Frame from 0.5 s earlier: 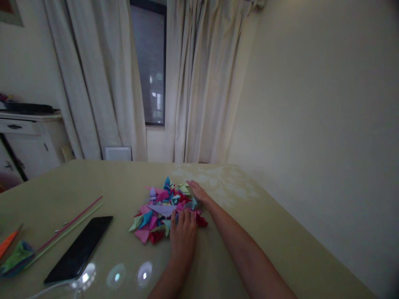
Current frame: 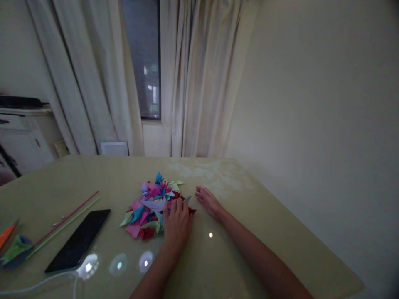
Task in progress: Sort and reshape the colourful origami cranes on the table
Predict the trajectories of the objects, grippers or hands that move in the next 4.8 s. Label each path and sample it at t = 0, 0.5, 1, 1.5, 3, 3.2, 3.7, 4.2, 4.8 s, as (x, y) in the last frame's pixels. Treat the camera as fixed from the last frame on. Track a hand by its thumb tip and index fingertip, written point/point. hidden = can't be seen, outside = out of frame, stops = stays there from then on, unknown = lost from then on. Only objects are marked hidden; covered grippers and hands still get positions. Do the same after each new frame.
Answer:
pile of colourful origami: (153, 208) (169, 205) stops
red origami boat: (191, 211) (206, 215) (209, 219) (206, 218) (222, 206) (221, 208) (220, 220) stops
pink paper plane: (185, 205) (187, 209) (189, 214) (186, 213) (221, 245) (232, 253) (217, 235) (231, 262) (227, 263)
light blue origami crane: hidden (186, 204) (186, 204) (186, 204) (186, 204) (186, 204) (186, 204) (198, 204) (214, 191)
left hand: (189, 212)/(188, 205) (200, 215)/(205, 215) (205, 219)/(204, 223) (206, 220)/(205, 216) (208, 243)/(218, 244) (222, 257)/(222, 256) (207, 236)/(207, 233) (223, 267)/(216, 254) (202, 232)/(199, 231)
right hand: (197, 191)/(192, 189) (217, 206)/(213, 206) (225, 203)/(216, 197) (211, 220)/(209, 219) (226, 208)/(224, 209) (225, 209)/(223, 209) (221, 217)/(219, 216) (202, 209)/(202, 203) (215, 193)/(211, 194)

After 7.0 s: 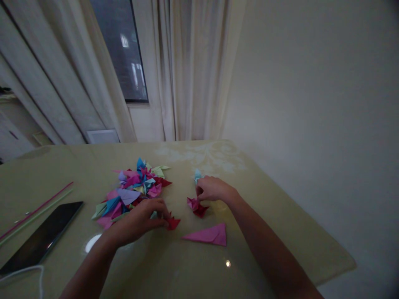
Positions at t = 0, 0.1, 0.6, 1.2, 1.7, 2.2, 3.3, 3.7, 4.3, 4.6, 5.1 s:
red origami boat: (173, 223) (178, 205) (195, 187) (208, 199) stops
yellow origami boat: hidden hidden hidden (164, 199) (180, 206) stops
light blue origami crane: hidden hidden hidden hidden (168, 202) (199, 172) (208, 180) stops
purple origami crane: hidden hidden hidden hidden hidden hidden (165, 197) (180, 200) (217, 168) (223, 179) (224, 186)
pink origami crane: hidden hidden hidden hidden hidden hidden hidden (155, 192) (156, 190) (157, 190) (161, 182)
left hand: (168, 220)/(169, 223) (173, 207)/(175, 209) (167, 205)/(163, 206) (162, 197)/(162, 196) (165, 189)/(161, 186) (172, 200)/(171, 196) (169, 198)/(173, 187) (182, 217)/(194, 213) (158, 198)/(161, 190) (155, 195)/(156, 194) (161, 186)/(159, 182)
right hand: (199, 198)/(199, 198) (192, 193)/(195, 193) (200, 187)/(198, 188) (216, 199)/(211, 197) (179, 195)/(181, 192) (201, 173)/(202, 172) (218, 173)/(214, 170) (175, 193)/(174, 191) (215, 167)/(215, 165) (225, 173)/(225, 174) (221, 173)/(221, 170)

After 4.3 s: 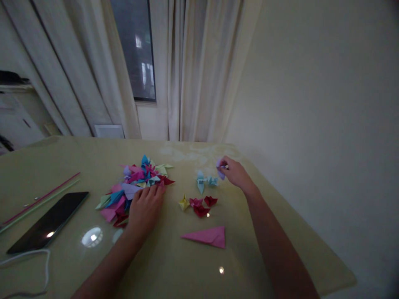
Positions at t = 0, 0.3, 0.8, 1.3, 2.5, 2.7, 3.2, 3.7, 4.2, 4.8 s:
purple origami crane: (221, 170) (226, 182) (227, 190) stops
pink origami crane: (160, 188) (160, 187) (166, 180) (187, 181) hidden hidden (193, 184) stops
red origami crane: (166, 180) (166, 180) hidden hidden (179, 183) (181, 187) (223, 173) (219, 178) stops
blue origami boat: hidden hidden hidden hidden (169, 201) (169, 201) (168, 199) (172, 190) (184, 193) (192, 218)
purple paper plane: (130, 190) (130, 190) (130, 190) (130, 190) (130, 190) (130, 190) (130, 190) (130, 190) (130, 190) (139, 171)
left hand: (160, 196)/(164, 188) (157, 192)/(158, 192) (165, 183)/(163, 180) (173, 192)/(173, 183) (167, 186)/(168, 184) (171, 188)/(172, 182) (167, 201)/(170, 196) (170, 194)/(171, 185) (170, 194)/(167, 181) (144, 180)/(148, 177)
right hand: (218, 169)/(218, 168) (227, 177)/(227, 178) (224, 176)/(223, 173) (191, 180)/(190, 181) (175, 189)/(178, 181) (185, 180)/(186, 181) (229, 171)/(227, 172) (223, 172)/(220, 169) (191, 195)/(190, 195) (194, 205)/(194, 201)

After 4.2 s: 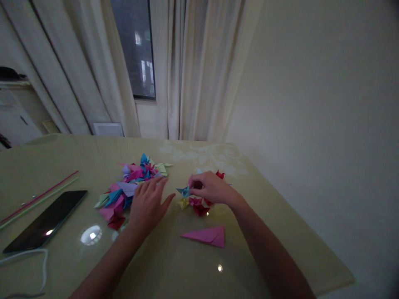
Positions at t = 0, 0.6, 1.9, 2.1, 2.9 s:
pink paper plane: (208, 237) (208, 237) (211, 237) (211, 244) (189, 249)
blue origami boat: (183, 192) (191, 217) stops
purple paper plane: (128, 189) (138, 170) (241, 238) (250, 232) (195, 247)
left hand: (169, 193)/(166, 180) (143, 179)/(147, 176) (204, 232)/(203, 236) (203, 240)/(203, 246) (179, 199)/(180, 201)
right hand: (190, 194)/(189, 194) (193, 204)/(194, 200) (248, 238)/(254, 226) (248, 237)/(243, 232) (202, 233)/(199, 216)

